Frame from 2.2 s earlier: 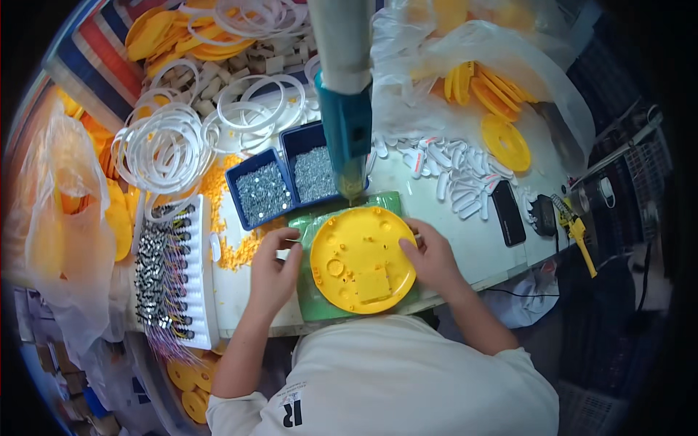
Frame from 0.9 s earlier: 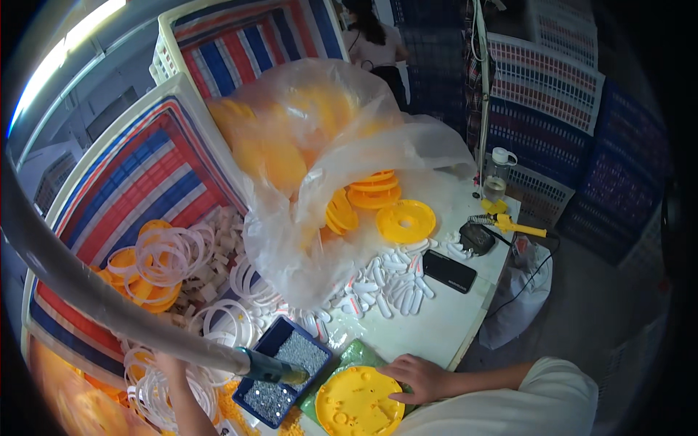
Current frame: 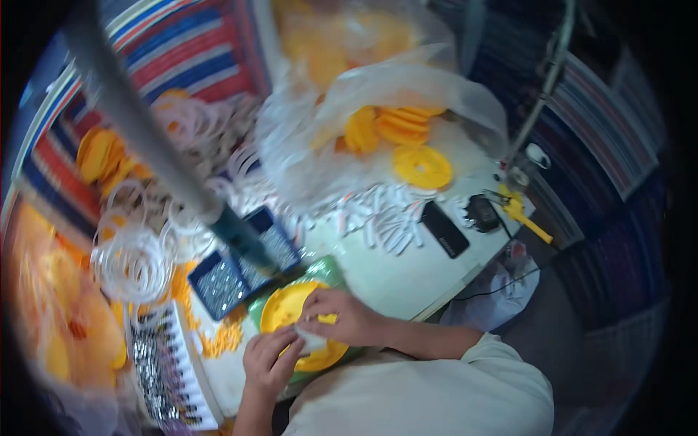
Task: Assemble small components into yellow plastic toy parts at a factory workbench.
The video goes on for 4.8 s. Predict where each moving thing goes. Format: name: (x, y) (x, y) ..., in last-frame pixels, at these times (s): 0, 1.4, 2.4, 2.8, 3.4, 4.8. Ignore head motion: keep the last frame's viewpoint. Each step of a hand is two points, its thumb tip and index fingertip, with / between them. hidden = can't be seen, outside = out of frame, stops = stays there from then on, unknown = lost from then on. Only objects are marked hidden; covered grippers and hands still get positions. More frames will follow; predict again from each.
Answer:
white square gearbox: (310, 339) (302, 340) (285, 328) (298, 332) stops
left hand: (300, 347)/(300, 339) (319, 356)/(291, 324) (312, 340)/(294, 303) (323, 344)/(303, 321) (261, 265)/(255, 257) (297, 322)/(291, 321)
right hand: (308, 328)/(306, 322) (314, 341)/(306, 327) (319, 323)/(318, 318) (298, 252)/(297, 243) (283, 249)/(283, 242) (291, 248)/(293, 242)

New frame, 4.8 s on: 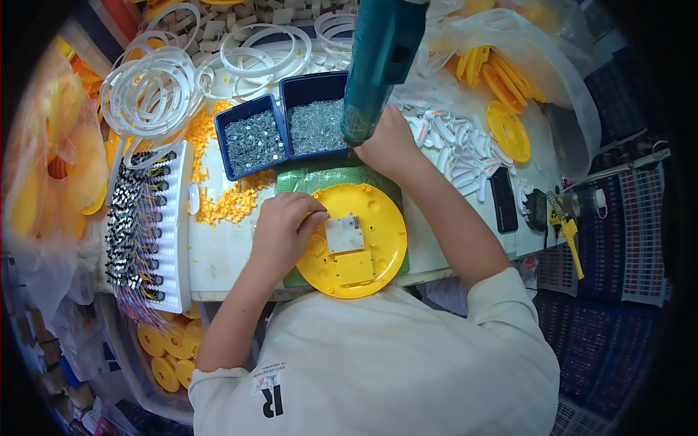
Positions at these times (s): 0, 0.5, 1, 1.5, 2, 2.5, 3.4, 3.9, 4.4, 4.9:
teal electric screwdriver: (380, 63) (380, 63) (380, 63) (380, 63) (380, 63) (380, 63) (350, 79) (445, 119) (414, 201) (410, 194)
left hand: (325, 217)/(319, 213) (326, 223)/(320, 220) (325, 226)/(323, 219) (323, 226)/(322, 219) (305, 138)/(304, 130) (303, 148)/(302, 142) (324, 243)/(323, 230) (343, 247)/(341, 206) (352, 249)/(350, 196) (356, 247)/(349, 196)
right hand: (351, 132)/(356, 127) (347, 123)/(351, 121) (363, 224)/(362, 214) (366, 235)/(356, 221) (379, 246)/(378, 240) (363, 239)/(359, 230) (369, 64)/(330, 76) (461, 148)/(381, 113) (456, 213)/(355, 184) (447, 198)/(352, 179)

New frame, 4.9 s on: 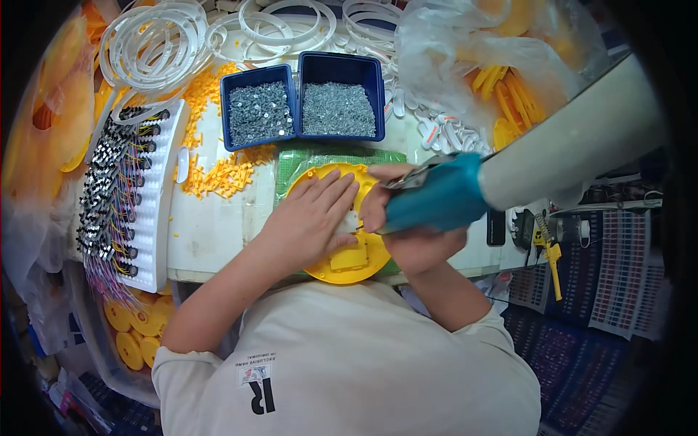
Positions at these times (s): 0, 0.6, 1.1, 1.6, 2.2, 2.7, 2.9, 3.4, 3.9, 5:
teal electric screwdriver: (433, 197) (426, 155) (407, 157) (385, 160) (415, 196) (373, 229) (413, 197) (454, 37) stops
left hand: (352, 240)/(354, 186) (323, 269)/(327, 235) (321, 266)/(329, 234) (325, 264)/(332, 233) (323, 264)/(327, 227) (322, 263)/(325, 224) (326, 260)/(325, 223) (143, 155)/(139, 145) (149, 97)/(142, 98) (146, 112)/(140, 108)
right hand: (472, 208)/(373, 171) (468, 167)/(369, 129) (438, 161)/(347, 143) (428, 172)/(324, 149) (467, 211)/(352, 161) (404, 230)/(324, 212) (471, 209)/(366, 151) (398, 185)/(388, 151) (383, 201)/(370, 186) (325, 238)/(315, 223)

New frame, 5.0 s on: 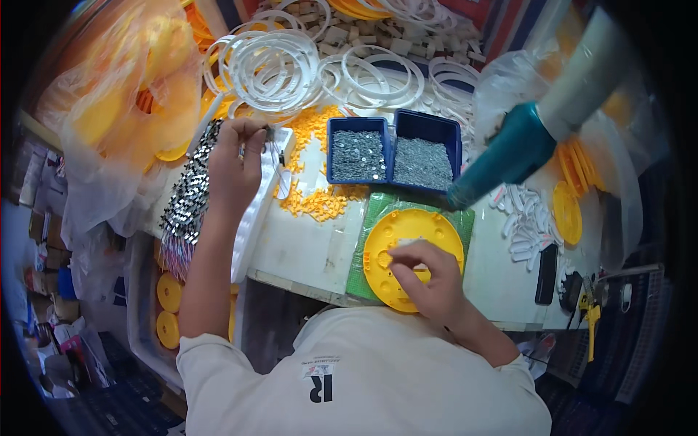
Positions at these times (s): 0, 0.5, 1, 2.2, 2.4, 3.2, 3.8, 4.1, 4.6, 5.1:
teal electric screwdriver: (505, 156) (505, 156) (505, 156) (505, 156) (505, 156) (469, 108) (492, 184) (482, 208) (474, 228) (482, 227)
small round speaker with wires and circuit board: (268, 140) (396, 266) (390, 277) (385, 258) stops
left hand: (262, 132)/(257, 128) (390, 212)/(394, 195) (386, 219)/(389, 202) (352, 161)/(351, 152) (352, 160)/(350, 153) (353, 159)/(350, 152) (367, 242)/(369, 237) (383, 263)/(386, 256) (393, 270)/(387, 262) (393, 267)/(388, 260)
right hand: (398, 268)/(391, 254) (405, 254)/(383, 265) (396, 267)/(386, 269) (395, 263)/(397, 250) (443, 241)/(461, 217) (496, 134)/(460, 107) (524, 200)/(446, 169) (516, 235)/(424, 188) (510, 248)/(413, 211) (516, 250)/(417, 205)

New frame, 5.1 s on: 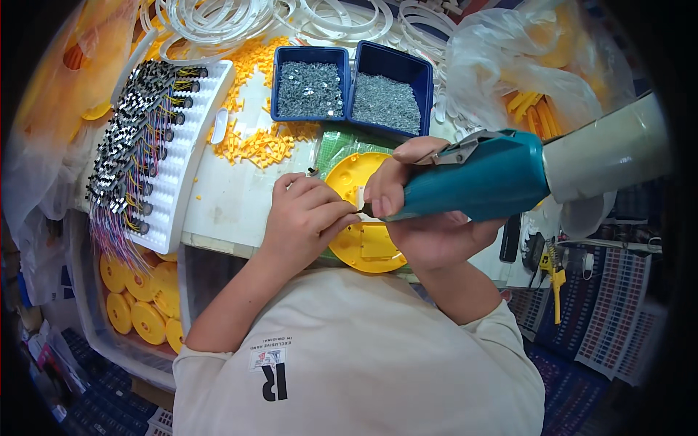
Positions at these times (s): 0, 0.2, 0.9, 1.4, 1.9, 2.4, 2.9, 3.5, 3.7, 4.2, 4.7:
teal electric screwdriver: (471, 180) (472, 173) (433, 152) (426, 152) (428, 152) (409, 158) (473, 166) (472, 165) (471, 161) (466, 161) (467, 166)
left hand: (353, 220)/(347, 212) (349, 220)/(346, 212) (346, 254)/(330, 235) (347, 254)/(330, 236) (347, 255)/(331, 237) (347, 255)/(329, 237) (311, 103)/(310, 91) (317, 134)/(317, 124) (331, 193)/(335, 183) (341, 209)/(349, 196) (345, 209)/(348, 195)
right hand: (517, 211)/(397, 146) (520, 205)/(403, 140) (484, 176)/(380, 125) (480, 170)/(374, 125) (478, 172)/(376, 127) (450, 169)/(349, 145) (520, 194)/(405, 130) (510, 192)/(397, 134) (513, 187)/(401, 125) (509, 189)/(392, 125) (513, 195)/(396, 127)

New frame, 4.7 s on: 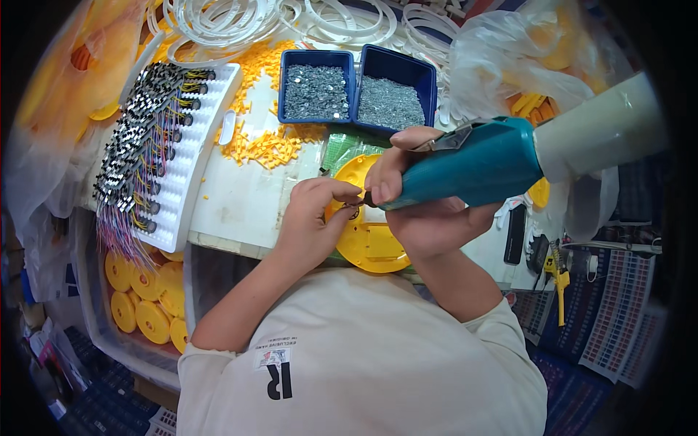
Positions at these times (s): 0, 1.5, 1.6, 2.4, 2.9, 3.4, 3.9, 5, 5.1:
teal electric screwdriver: (469, 166) (434, 188) (434, 190) (523, 106) (531, 87) stops
left hand: (350, 210)/(353, 196) (354, 263)/(358, 206) (353, 263)/(357, 206) (309, 185)/(301, 170) (304, 192)/(312, 188) (295, 201)/(289, 189) (315, 182)/(301, 186) (283, 215)/(286, 208) (278, 210)/(282, 204)
right hand: (515, 194)/(400, 128) (489, 210)/(385, 161) (487, 211)/(383, 163) (557, 218)/(529, 132) (562, 403)/(591, 366) (566, 371)/(582, 326) (547, 313)/(530, 257) (534, 288)/(530, 282) (539, 289)/(537, 285)

